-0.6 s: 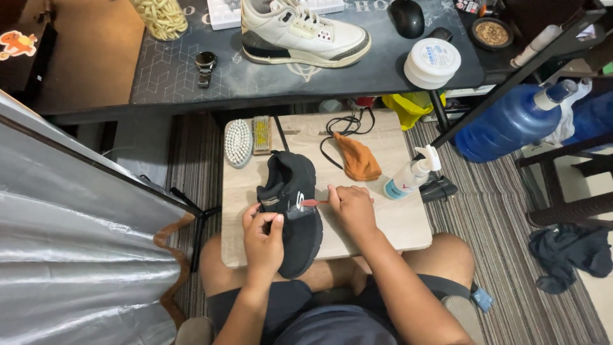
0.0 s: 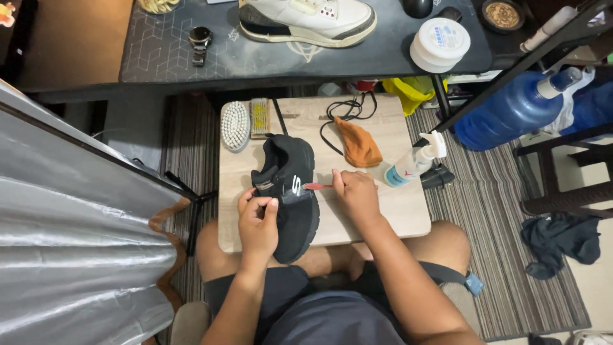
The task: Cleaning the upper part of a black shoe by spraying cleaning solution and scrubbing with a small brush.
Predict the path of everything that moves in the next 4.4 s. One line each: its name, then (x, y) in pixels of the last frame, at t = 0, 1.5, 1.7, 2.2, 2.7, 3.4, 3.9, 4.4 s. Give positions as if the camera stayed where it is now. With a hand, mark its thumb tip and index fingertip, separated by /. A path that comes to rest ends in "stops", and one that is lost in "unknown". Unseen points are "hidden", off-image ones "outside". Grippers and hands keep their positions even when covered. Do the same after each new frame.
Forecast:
small red toothbrush: (334, 186) (334, 187) (325, 188) (328, 184) (327, 183) (321, 190) (326, 192) (327, 196)
left hand: (274, 201)/(271, 203) (266, 200)/(264, 201) (261, 199)/(262, 202) (264, 198)/(262, 202) (266, 198)/(264, 202) (275, 200)/(271, 201) (287, 199)/(282, 199) (287, 199)/(284, 199)
right hand: (334, 173)/(344, 189) (333, 174)/(342, 191) (325, 176)/(333, 192) (327, 172)/(337, 188) (325, 170)/(336, 186) (311, 178)/(325, 193) (317, 179)/(329, 195) (319, 181)/(332, 197)

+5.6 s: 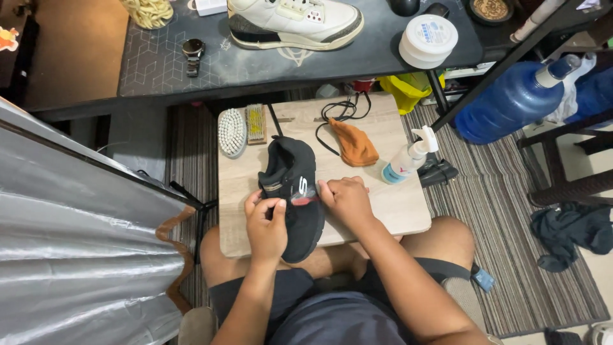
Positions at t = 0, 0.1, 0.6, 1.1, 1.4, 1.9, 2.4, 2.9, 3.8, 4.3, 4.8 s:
black sneaker with white S logo: (295, 197) (293, 198) (296, 199) (299, 200) (298, 199) (300, 199) (301, 198) (298, 196) (289, 195) (282, 195) (291, 197)
left hand: (281, 202)/(278, 203) (279, 203)/(277, 203) (281, 201)/(279, 202) (283, 202)/(281, 203) (283, 200)/(281, 200) (286, 201)/(284, 201) (286, 201)/(285, 201) (282, 199)/(280, 200) (270, 198)/(269, 199) (260, 198)/(263, 200) (270, 200)/(272, 202)
right hand: (319, 182)/(332, 200) (320, 186)/(333, 202) (318, 185)/(333, 202) (323, 184)/(335, 200) (320, 189)/(331, 206) (320, 186)/(331, 202) (321, 184)/(331, 199) (328, 182)/(338, 198) (328, 182)/(338, 198) (336, 179)/(346, 195) (315, 185)/(327, 200)

